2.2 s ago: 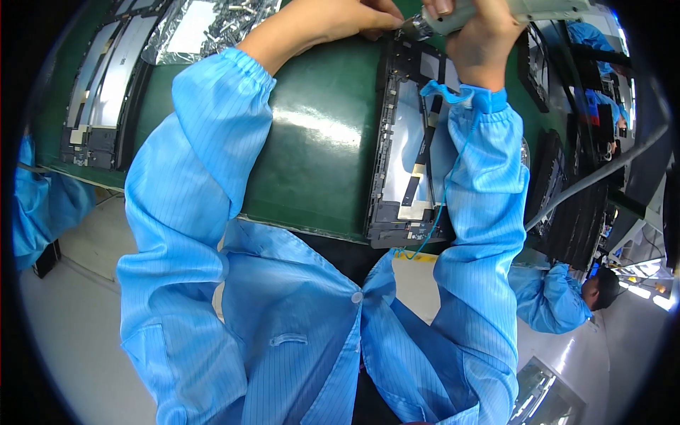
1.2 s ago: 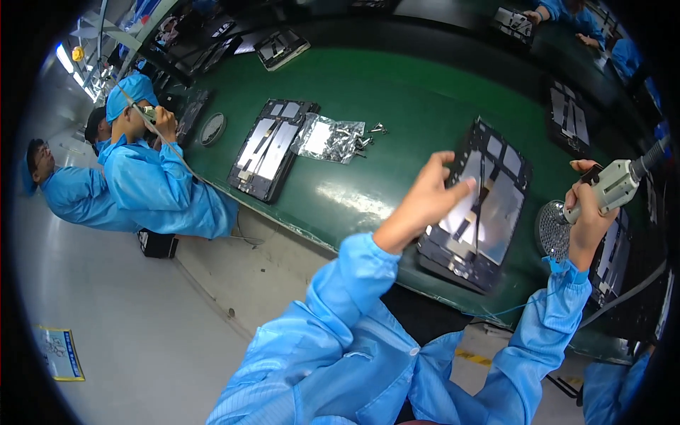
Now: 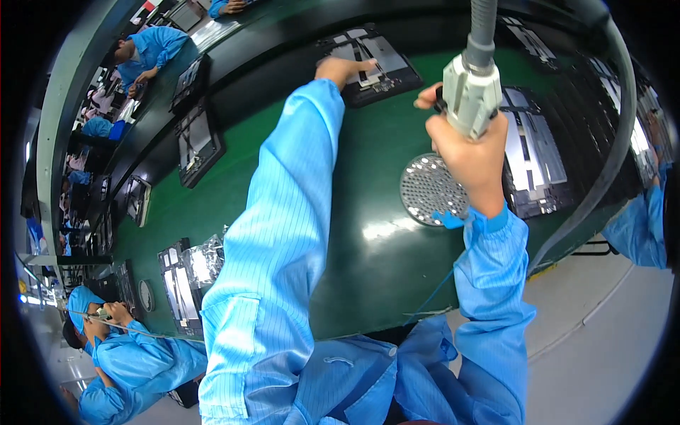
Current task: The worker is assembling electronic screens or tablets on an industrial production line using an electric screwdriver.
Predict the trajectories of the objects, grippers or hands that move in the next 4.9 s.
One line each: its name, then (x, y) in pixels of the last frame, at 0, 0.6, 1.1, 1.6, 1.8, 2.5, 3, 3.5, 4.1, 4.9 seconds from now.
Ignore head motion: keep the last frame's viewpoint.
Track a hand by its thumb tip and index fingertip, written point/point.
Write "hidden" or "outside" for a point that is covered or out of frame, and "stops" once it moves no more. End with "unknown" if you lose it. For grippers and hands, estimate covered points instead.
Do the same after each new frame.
pale green electric screwdriver: (470, 98) (436, 162) (450, 120) (491, 140) (491, 148) (471, 155) (470, 150) (477, 143) (481, 130) (240, 185)
black tablet screen assembly with silver back: (369, 66) (298, 181) (319, 253) stops
small flex cable part: hidden hidden hidden hidden hidden (222, 202) (225, 202) (227, 202) (256, 187) (273, 179)
left hand: (376, 64)/(352, 68) (246, 153)/(261, 162) (254, 238)/(242, 233) (220, 207)/(218, 204) (208, 202)/(201, 193) (217, 208)/(213, 197) (223, 208)/(219, 198) (223, 209)/(219, 197) (250, 194)/(252, 186) (263, 185)/(268, 178)
right hand: (440, 119)/(434, 97) (402, 126)/(397, 120) (421, 131)/(403, 111) (463, 146)/(454, 124) (455, 153)/(445, 128) (444, 147)/(433, 127) (442, 149)/(431, 129) (444, 145)/(435, 126) (445, 138)/(431, 119) (210, 168)/(202, 161)

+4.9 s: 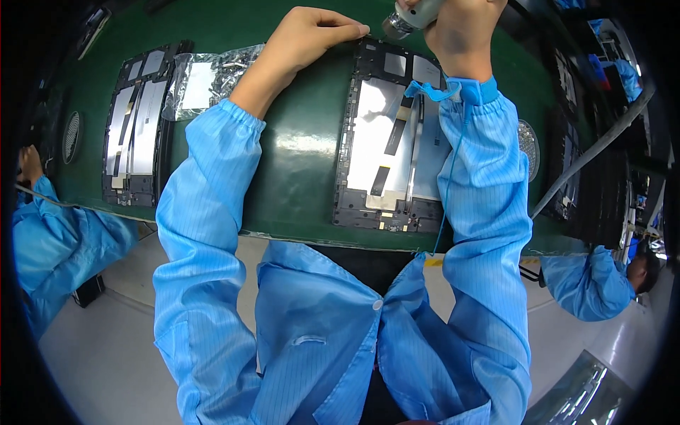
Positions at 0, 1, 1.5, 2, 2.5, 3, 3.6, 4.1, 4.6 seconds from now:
pale green electric screwdriver: (430, 8) (415, 16) (418, 11) (422, 20) (422, 17) (424, 16) (431, 16) (431, 16) (421, 11)
left hand: (360, 32)/(357, 32) (354, 44)/(355, 42) (354, 32)/(351, 34) (374, 53)/(371, 34) (384, 53)/(378, 42) (386, 48)/(377, 40) (383, 50)/(375, 41) (380, 51)/(376, 40) (355, 41)/(351, 34)

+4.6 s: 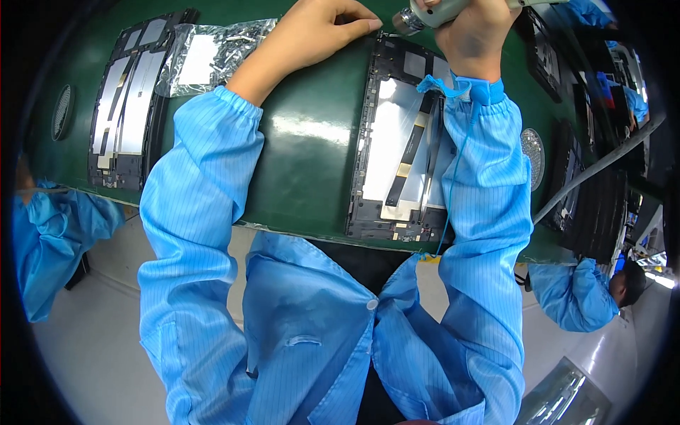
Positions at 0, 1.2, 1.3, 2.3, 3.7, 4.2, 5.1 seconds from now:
pale green electric screwdriver: (457, 6) (440, 11) (439, 11) (416, 10) (592, 155) (598, 149) (599, 144)
black tablet screen assembly with silver back: (404, 140) (404, 140) (404, 140) (404, 140) outside outside outside
black tablet screen assembly with silver back: hidden hidden hidden (522, 26) (522, 26) (508, 22) (440, 155)
left hand: (374, 27)/(369, 19) (379, 29)/(374, 30) (379, 29)/(374, 31) outside outside outside (376, 85)/(351, 58)
right hand: outside outside outside outside (575, 142)/(583, 127) (586, 141)/(593, 136) (580, 132)/(579, 115)

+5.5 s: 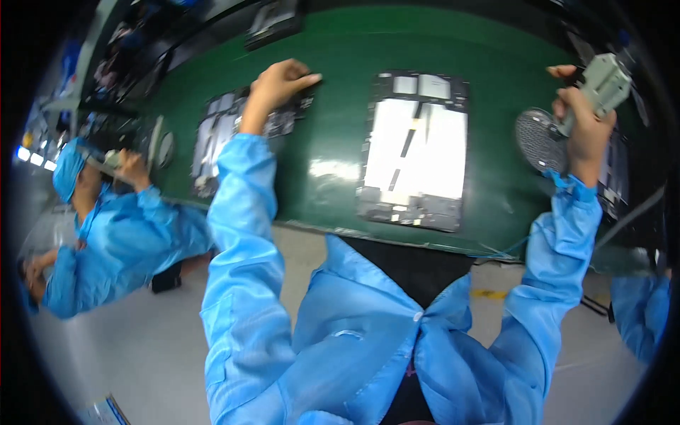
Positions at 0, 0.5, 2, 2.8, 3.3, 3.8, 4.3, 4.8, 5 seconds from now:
pale green electric screwdriver: (598, 90) (581, 95) (573, 100) (574, 94) (582, 96) (554, 65) (452, 19) (438, 14) (444, 14)
small flex cable part: hidden (313, 60) (307, 52) (357, 66) (367, 69) (370, 69) hidden hidden hidden
left hand: (309, 78)/(298, 74) (304, 60)/(305, 51) (302, 63)/(303, 53) (346, 69)/(348, 65) (356, 69)/(357, 66) (357, 71)/(358, 62) (400, 117)/(389, 89) (392, 105)/(387, 95) (390, 104)/(387, 92)
right hand: (561, 84)/(554, 66) (550, 94)/(541, 74) (539, 97)/(532, 76) (543, 99)/(532, 76) (550, 98)/(539, 73) (520, 54)/(503, 31) (415, 12)/outside (417, 10)/(391, 5) (416, 8)/outside

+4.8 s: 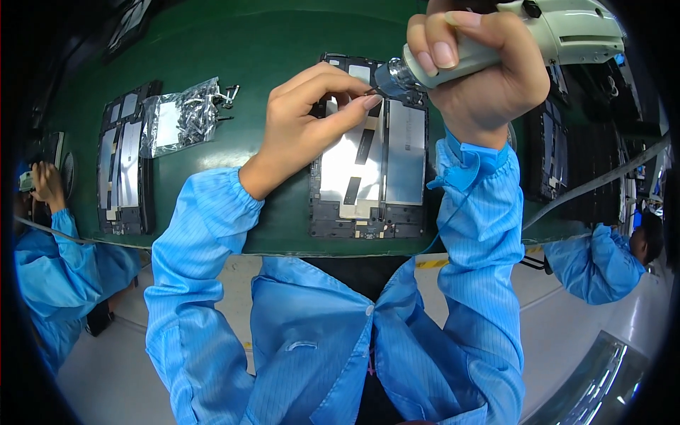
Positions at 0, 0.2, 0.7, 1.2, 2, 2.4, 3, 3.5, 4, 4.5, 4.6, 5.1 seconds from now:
pale green electric screwdriver: (510, 40) (518, 45) (518, 44) (520, 48) (526, 50) (524, 50) (529, 54) (533, 55) (536, 64) (496, 31) (458, 12) outside
left hand: (371, 105)/(367, 93) (369, 103)/(369, 90) (365, 104)/(374, 86) (365, 106)/(373, 89) (365, 105)/(373, 87) (364, 107)/(372, 90) (362, 109)/(371, 91) (361, 109)/(370, 91) (364, 114)/(372, 93) (312, 43)/(310, 40) (312, 42)/(310, 41) (327, 52)/(328, 49)
right hand: (482, 22)/(452, 1) (486, 22)/outside (493, 28)/(463, 18) (497, 32)/(459, 16) (507, 35)/(460, 20) (501, 36)/(454, 24) (511, 41)/(457, 30) (519, 46)/(461, 27) (520, 66)/(462, 52) (452, 17)/(415, 17) (403, 2)/outside outside

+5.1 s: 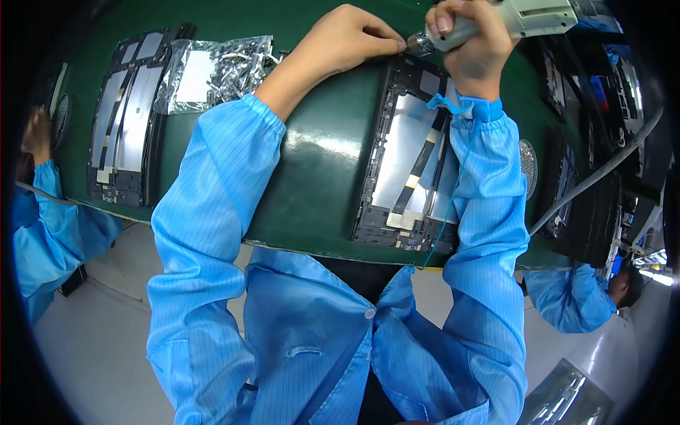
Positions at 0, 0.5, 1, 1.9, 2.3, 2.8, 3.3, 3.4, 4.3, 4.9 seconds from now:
pale green electric screwdriver: (505, 21) (498, 22) (500, 16) outside (596, 153) (582, 178) (586, 174) (586, 174) (586, 158) (587, 174)
black tablet screen assembly with silver back: (412, 154) (412, 154) (412, 154) (412, 154) (428, 153) outside outside stops
black tablet screen assembly with silver back: hidden hidden hidden hidden outside outside outside outside (417, 166) (417, 166)
small flex cable part: hidden hidden hidden hidden hidden hidden hidden hidden (284, 59) outside
left hand: (402, 47)/(398, 43) (405, 45)/(405, 47) (406, 44)/(402, 49) (433, 142)/(365, 105) (424, 97)/(379, 85) outside outside outside (314, 61)/(313, 52) outside
right hand: (466, 2)/outside (471, 2)/outside outside outside (566, 134)/(570, 117) (558, 163)/(568, 150) (566, 156)/(577, 144) (569, 158)/(580, 146) (566, 136)/(569, 122) (566, 160)/(572, 144)

